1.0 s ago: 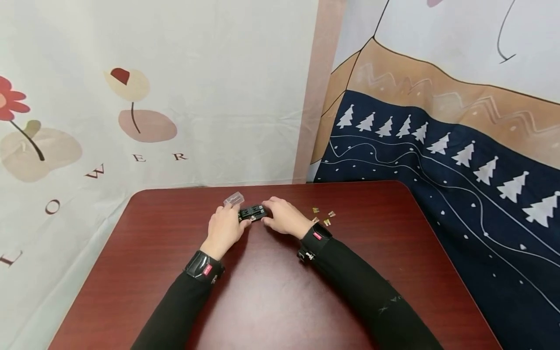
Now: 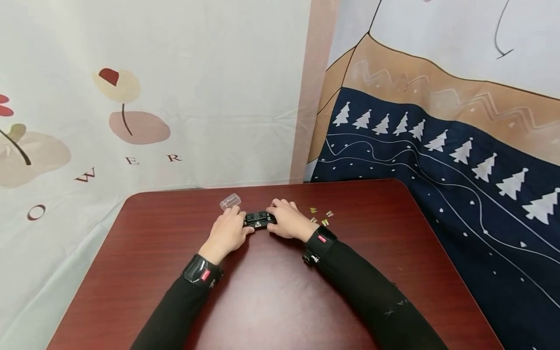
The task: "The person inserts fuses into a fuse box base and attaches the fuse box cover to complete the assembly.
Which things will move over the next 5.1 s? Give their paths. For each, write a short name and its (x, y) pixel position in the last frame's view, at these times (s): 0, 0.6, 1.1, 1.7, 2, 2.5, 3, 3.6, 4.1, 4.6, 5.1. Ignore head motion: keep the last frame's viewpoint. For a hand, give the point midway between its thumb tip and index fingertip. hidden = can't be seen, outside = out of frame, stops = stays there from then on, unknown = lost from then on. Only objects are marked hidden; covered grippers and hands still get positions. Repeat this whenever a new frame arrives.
black fuse box base: (258, 220) (280, 235) (287, 242) stops
small yellow blade fuse: (326, 223) (326, 223) (326, 223) (326, 223) (326, 223) (326, 223) (324, 223) (324, 221) (308, 223) (291, 234) hidden
left hand: (249, 224) (270, 239) (277, 249) stops
right hand: (268, 219) (290, 236) (299, 246) (297, 245) (307, 224) (325, 218) (326, 220) (326, 222) (311, 225) (293, 235) (292, 234)

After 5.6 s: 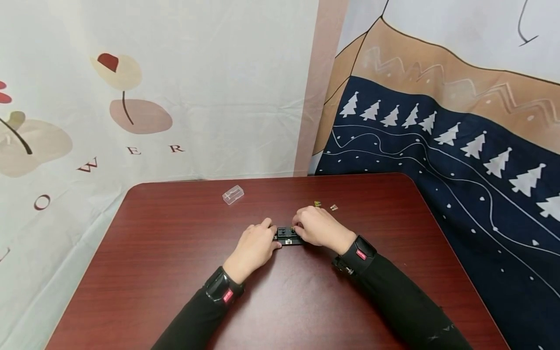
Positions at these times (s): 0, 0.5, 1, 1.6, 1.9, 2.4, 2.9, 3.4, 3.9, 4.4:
small amber blade fuse: (333, 207) (333, 207) (333, 207) (333, 208) (333, 208) (333, 208) (333, 207) (333, 206) (320, 210) (308, 218)
right hand: (295, 229) (295, 230) (295, 230) (312, 222) (330, 211) (340, 206) (338, 209) (337, 206) (323, 212) (311, 220)

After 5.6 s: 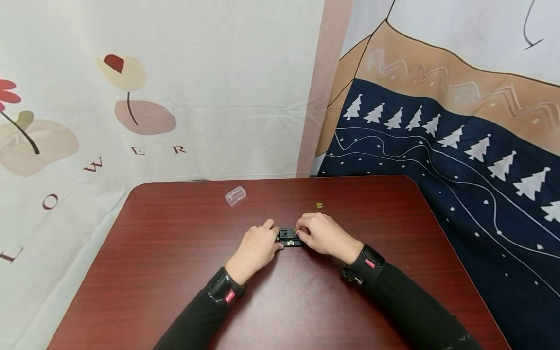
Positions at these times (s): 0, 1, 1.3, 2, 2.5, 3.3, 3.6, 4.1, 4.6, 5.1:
right hand: (300, 235) (298, 239) (299, 240) (305, 234) (323, 207) (320, 210) stops

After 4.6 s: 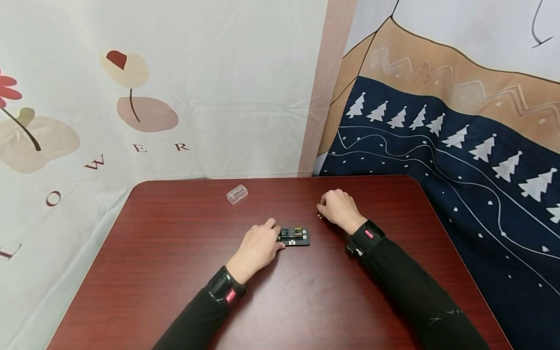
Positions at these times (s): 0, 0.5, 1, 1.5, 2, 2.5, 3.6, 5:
small yellow blade fuse: (318, 205) (319, 204) (306, 212) (295, 224) (289, 230) (286, 232) hidden (286, 233)
right hand: (321, 209) (320, 208) (306, 215) (297, 226) (291, 232) (290, 237) (289, 239) (301, 225)

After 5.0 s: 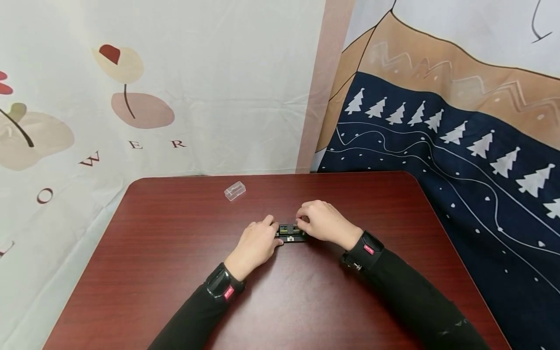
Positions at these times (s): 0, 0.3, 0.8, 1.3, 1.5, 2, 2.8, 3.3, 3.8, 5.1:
small amber blade fuse: (320, 211) (320, 211) (320, 211) (318, 212) (318, 212) (317, 211) (309, 213) (298, 217) (289, 222) (282, 225)
right hand: (299, 222) (307, 210) (322, 198) (322, 212) (322, 212) (320, 211) (311, 211) (299, 216) (290, 221) (283, 225)

